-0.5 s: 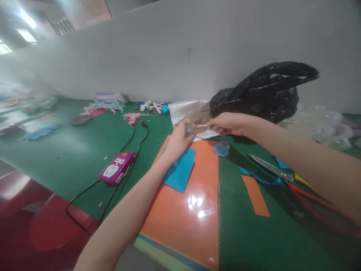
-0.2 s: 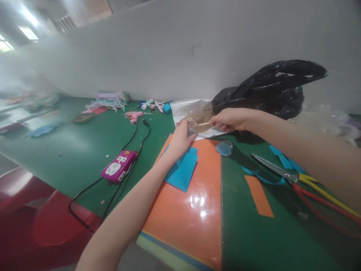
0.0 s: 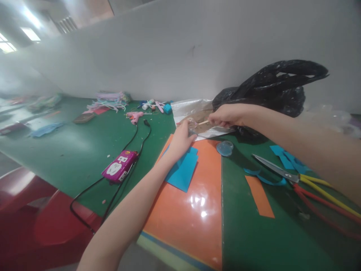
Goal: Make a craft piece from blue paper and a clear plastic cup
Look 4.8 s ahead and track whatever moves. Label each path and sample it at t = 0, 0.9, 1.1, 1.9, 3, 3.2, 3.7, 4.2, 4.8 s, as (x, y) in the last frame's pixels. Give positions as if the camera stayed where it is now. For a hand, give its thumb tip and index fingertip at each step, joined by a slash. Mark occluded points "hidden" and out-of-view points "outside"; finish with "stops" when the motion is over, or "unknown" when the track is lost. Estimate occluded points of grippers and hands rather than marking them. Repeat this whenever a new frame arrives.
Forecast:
small clear plastic cup: (192, 127) (191, 128) (191, 127) (192, 128) (192, 126) (191, 126) (188, 125) (205, 119) (262, 166)
wooden craft stick: (204, 123) (197, 121) (204, 127) (200, 128) (223, 126) (224, 129) (258, 142) (336, 171) (326, 160)
left hand: (198, 136)/(197, 124) (198, 136)/(198, 124) (198, 135)/(195, 122) (195, 137)/(198, 124) (191, 134)/(199, 127) (194, 134)/(202, 128) (193, 128)/(190, 118) (217, 123)/(211, 110) (284, 177)/(277, 161)
right hand: (210, 122)/(217, 122) (211, 122)/(213, 129) (215, 129)/(216, 136) (216, 129)/(216, 137) (242, 130)/(242, 139) (245, 133)/(244, 142) (286, 150)/(284, 162) outside outside

